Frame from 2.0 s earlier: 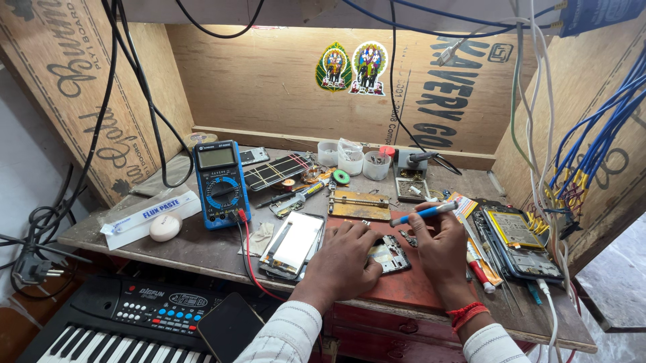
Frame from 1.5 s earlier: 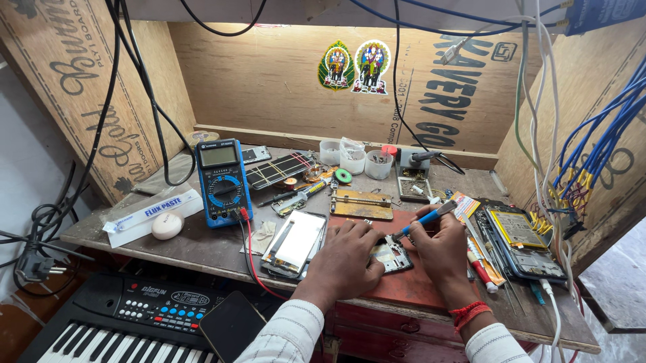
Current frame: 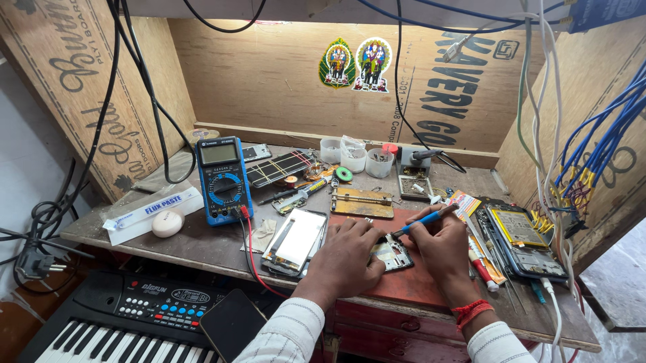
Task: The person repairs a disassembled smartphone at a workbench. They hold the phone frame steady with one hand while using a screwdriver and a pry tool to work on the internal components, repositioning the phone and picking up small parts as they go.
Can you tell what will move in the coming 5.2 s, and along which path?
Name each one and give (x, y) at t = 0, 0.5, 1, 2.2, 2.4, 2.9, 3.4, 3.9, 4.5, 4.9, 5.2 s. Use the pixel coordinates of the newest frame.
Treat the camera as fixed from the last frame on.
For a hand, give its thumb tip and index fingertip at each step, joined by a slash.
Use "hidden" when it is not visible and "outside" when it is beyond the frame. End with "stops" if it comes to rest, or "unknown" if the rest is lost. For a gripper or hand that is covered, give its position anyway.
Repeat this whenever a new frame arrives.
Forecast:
right hand: (413, 224)/(414, 221) (418, 218)/(419, 219) (417, 218)/(419, 218) (418, 218)/(422, 219) (415, 222)/(417, 222) (418, 218)/(420, 221) (425, 209)/(425, 212) (419, 216)/(420, 218) (423, 211)/(426, 214) (421, 215)/(422, 218) (418, 214)/(419, 217)

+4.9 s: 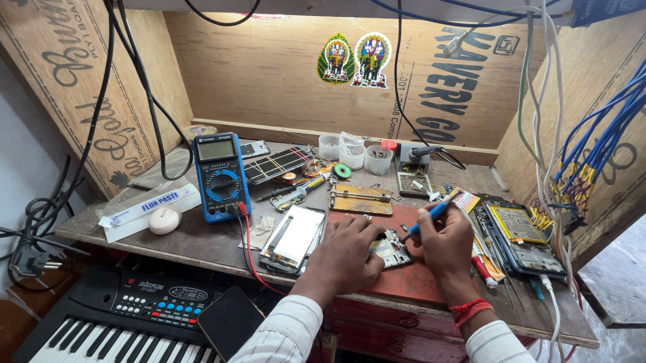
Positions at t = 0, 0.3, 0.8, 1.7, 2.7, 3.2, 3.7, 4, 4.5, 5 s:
blue-handled pry tool: (431, 215) (427, 216) (426, 218) (431, 215) (431, 213) (425, 214) (417, 216) (420, 216) (422, 216) (427, 213)
right hand: (420, 211)/(421, 214) (417, 211)/(418, 214) (414, 217)/(416, 218) (418, 214)/(421, 215) (418, 211)/(422, 213) (412, 213)/(415, 210) (402, 219)/(402, 215) (407, 219)/(405, 217) (409, 217)/(409, 217) (417, 209)/(420, 211)

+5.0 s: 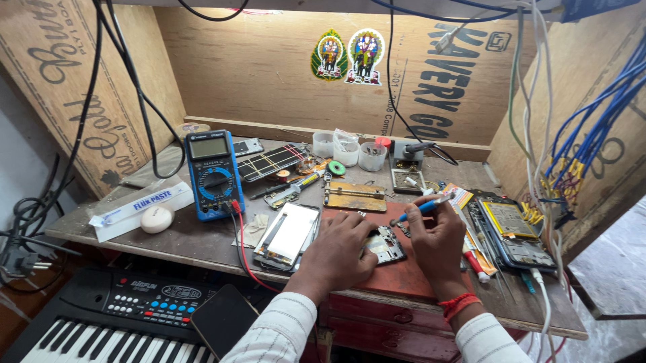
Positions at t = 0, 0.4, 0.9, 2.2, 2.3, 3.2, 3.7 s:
blue-handled pry tool: (421, 209) (422, 205) (421, 205) (428, 209) (423, 212) (391, 233) (403, 228)
left hand: (370, 255)/(372, 228) (369, 254)/(367, 228) (387, 252)/(367, 232) (349, 274)/(339, 217) (352, 272)/(346, 214) (355, 273)/(344, 218) (356, 273)/(342, 219)
right hand: (410, 205)/(414, 207) (405, 204)/(410, 205) (406, 203)/(410, 204) (425, 201)/(419, 205) (419, 205)/(415, 211) (385, 231)/(384, 233) (398, 222)/(397, 230)

